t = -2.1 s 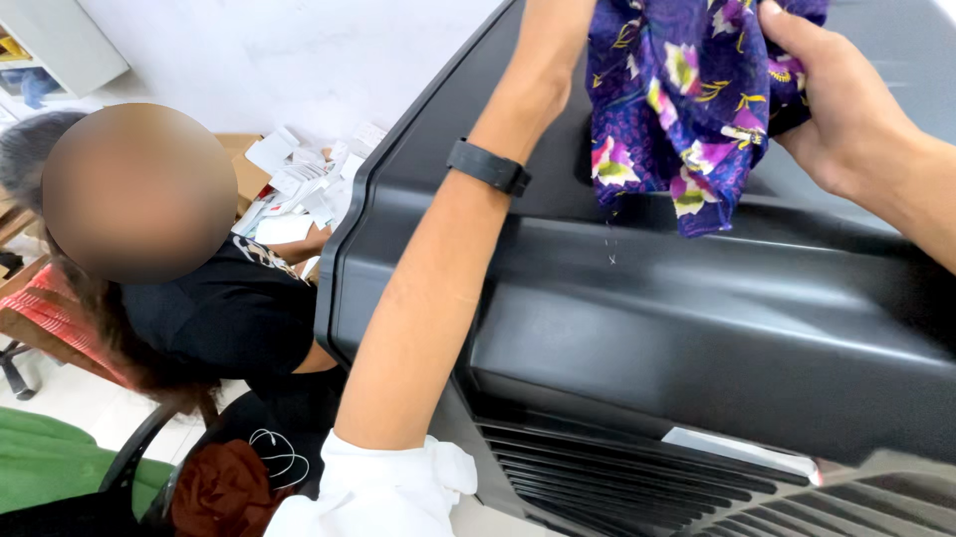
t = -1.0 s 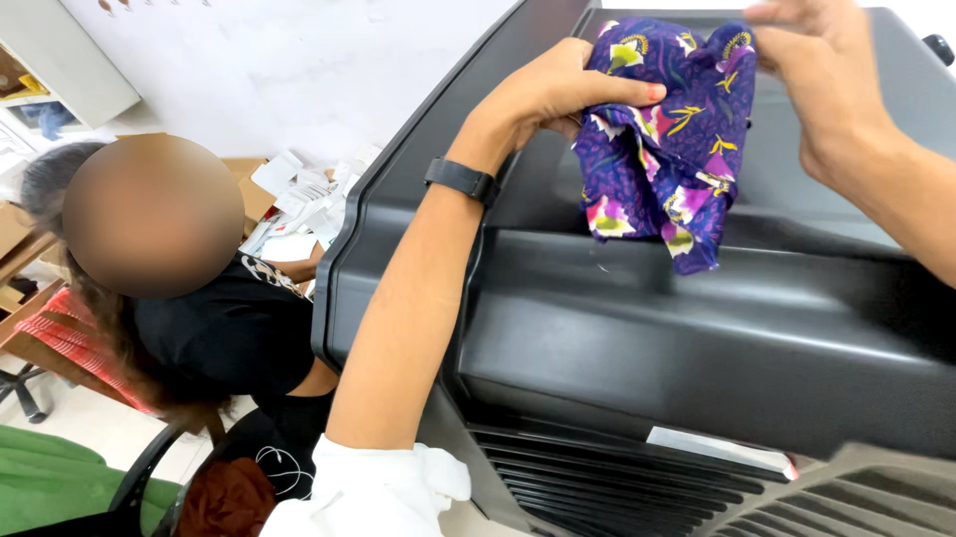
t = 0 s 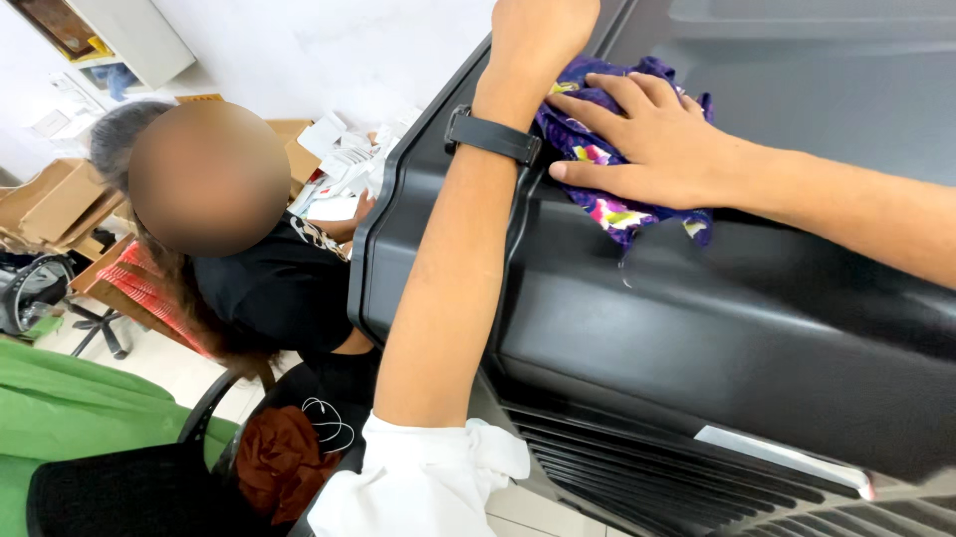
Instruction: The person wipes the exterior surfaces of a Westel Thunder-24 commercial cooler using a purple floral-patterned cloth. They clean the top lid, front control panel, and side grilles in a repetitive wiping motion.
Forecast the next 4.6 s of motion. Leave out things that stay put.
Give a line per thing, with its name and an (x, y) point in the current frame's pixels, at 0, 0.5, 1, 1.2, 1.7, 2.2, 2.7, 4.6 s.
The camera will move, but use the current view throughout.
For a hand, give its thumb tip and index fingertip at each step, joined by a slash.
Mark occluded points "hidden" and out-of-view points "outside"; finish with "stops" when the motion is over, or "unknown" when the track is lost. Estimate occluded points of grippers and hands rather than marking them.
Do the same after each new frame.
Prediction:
purple floral cloth: (627, 146) (627, 226) (710, 53) (696, 83) (763, 212) (846, 51) (648, 104) hidden
left hand: outside/(573, 4) (610, 21)/(590, 29) (613, 30)/(586, 54) (618, 20)/(606, 25) (625, 28)/(599, 42) (603, 26)/(578, 49) (598, 34)/(575, 43) (645, 45)/(615, 56)
right hand: (566, 182)/(557, 97) (625, 297)/(562, 253) (699, 74)/(672, 25) (641, 106)/(642, 58) (792, 281)/(721, 199) (833, 106)/(797, 69) (614, 132)/(584, 78) unknown

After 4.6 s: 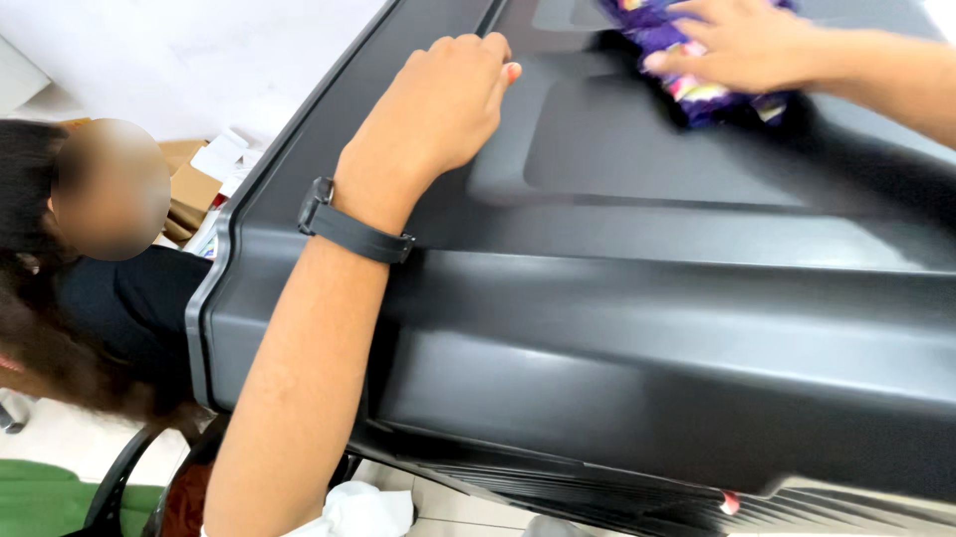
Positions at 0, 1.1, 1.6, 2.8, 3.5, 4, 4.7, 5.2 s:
purple floral cloth: hidden (761, 27) (527, 112) (740, 215) (678, 232) (945, 273) (927, 261) (899, 275)
left hand: (511, 67)/(483, 78) (516, 73)/(490, 91) (509, 87)/(498, 74) (605, 126)/(594, 113) (622, 139)/(624, 105) (637, 197)/(636, 140) (637, 192)/(633, 134) (630, 195)/(627, 137)

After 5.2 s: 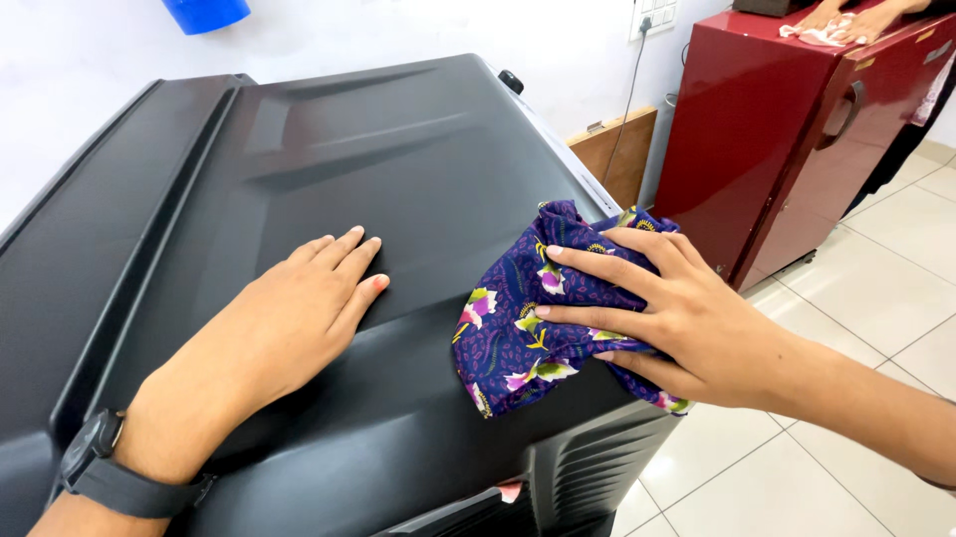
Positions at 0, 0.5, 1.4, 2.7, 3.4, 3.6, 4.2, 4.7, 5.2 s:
purple floral cloth: (565, 310) (509, 380) (513, 332) (432, 390) (478, 378) (360, 443) (324, 482) (602, 257) (490, 284)
left hand: (376, 298)/(365, 249) (374, 295)/(365, 249) (378, 296)/(369, 248) (366, 290)/(373, 248) (372, 264)/(363, 218) (350, 240)/(345, 206) (344, 241)/(351, 207) (424, 314)/(412, 253) (417, 280)/(387, 200)
right hand: (605, 358)/(543, 316) (564, 396)/(476, 394) (551, 391)/(491, 328) (497, 448)/(403, 406) (530, 445)/(445, 390) (412, 503)/(313, 452) outside (615, 293)/(575, 242) (492, 336)/(444, 290)

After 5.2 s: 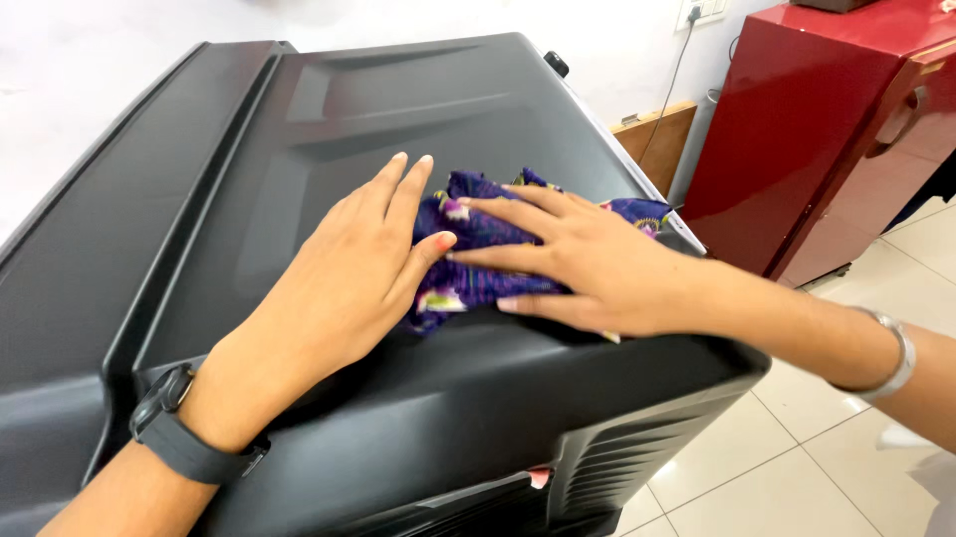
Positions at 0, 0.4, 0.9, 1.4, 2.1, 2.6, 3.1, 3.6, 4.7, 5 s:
purple floral cloth: (515, 251) (572, 151) (509, 214) (377, 195) (426, 111) (513, 211) (541, 159) (588, 153) (562, 100) (564, 86)
left hand: (445, 241)/(416, 161) (458, 257)/(442, 180) (463, 260)/(444, 172) (460, 258)/(435, 173) (456, 246)/(419, 167) (444, 255)/(409, 175) (459, 268)/(426, 194) (455, 256)/(433, 205) (508, 214)/(428, 174) (506, 211)/(432, 173)
right hand: (516, 302)/(469, 256) (562, 165)/(553, 130) (497, 225)/(467, 191) (433, 219)/(395, 186) (440, 138)/(414, 125) (513, 237)/(466, 216) (567, 186)/(534, 157) (623, 165)/(584, 150) (587, 129)/(560, 102) (585, 114)/(569, 92)

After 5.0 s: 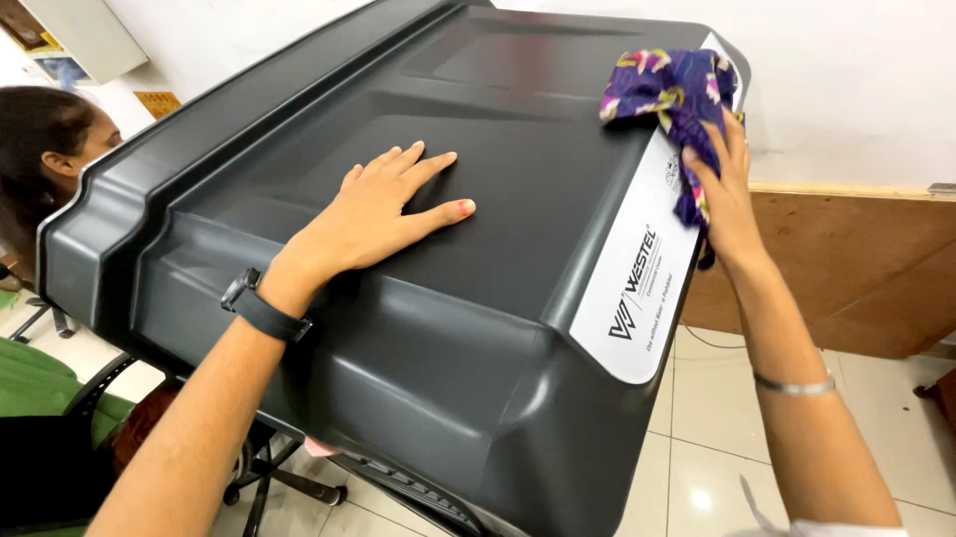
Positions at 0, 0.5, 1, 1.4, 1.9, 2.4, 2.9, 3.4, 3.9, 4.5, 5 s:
purple floral cloth: (680, 112) (536, 301) (569, 269) (468, 419) (500, 445) (528, 469) (262, 398) (369, 445) (369, 487) (398, 450) (311, 406)
left hand: (463, 212)/(446, 156) (449, 194)/(431, 172) (383, 255)/(385, 215) (383, 255)/(384, 216) (382, 257)/(389, 223) (357, 305)/(368, 263) (151, 530)/(176, 462) (291, 464)/(270, 432) (323, 470)/(318, 452) (418, 457)/(392, 445) (342, 419)/(309, 413)
right hand: (686, 153)/(693, 121) (558, 345)/(536, 288) (603, 318)/(579, 267) (506, 497)/(434, 442) (540, 532)/(464, 480) (529, 527)/(467, 494) (252, 429)/(228, 391) (363, 481)/(329, 437) outside (453, 510)/(434, 495) (459, 505)/(439, 491)

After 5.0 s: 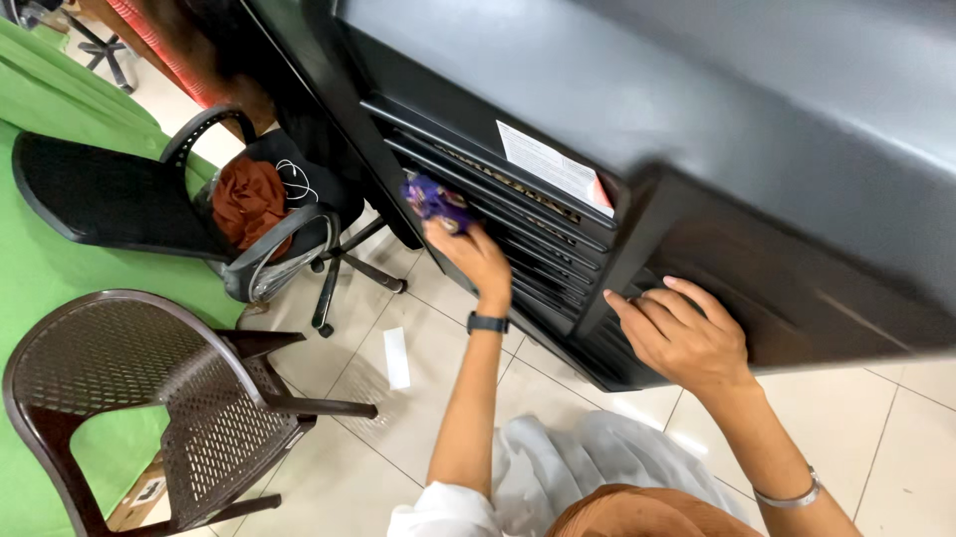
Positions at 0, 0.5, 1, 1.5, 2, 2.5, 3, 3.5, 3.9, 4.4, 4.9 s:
purple floral cloth: (439, 204) (430, 199) (490, 248) (416, 220) (534, 301) (469, 266) (453, 260) (542, 320) (472, 279) (577, 278) (586, 313)
left hand: (470, 222)/(437, 212) (471, 220)/(441, 202) (523, 267)/(486, 250) (438, 242)/(417, 223) (535, 316)/(536, 298) (515, 283)/(506, 280) (472, 269)/(465, 268) (564, 331)/(556, 339) (504, 289)/(492, 294) (613, 305)/(603, 280) (603, 324)/(597, 295)
right hand: (633, 304)/(613, 289) (634, 306)/(614, 289) (633, 304)/(614, 285) (629, 302)/(613, 287) (627, 305)/(612, 288) (631, 304)/(611, 284) (634, 298)/(614, 285) (634, 302)/(614, 283) (632, 305)/(613, 287) (634, 318)/(631, 302) (758, 363)/(740, 358)

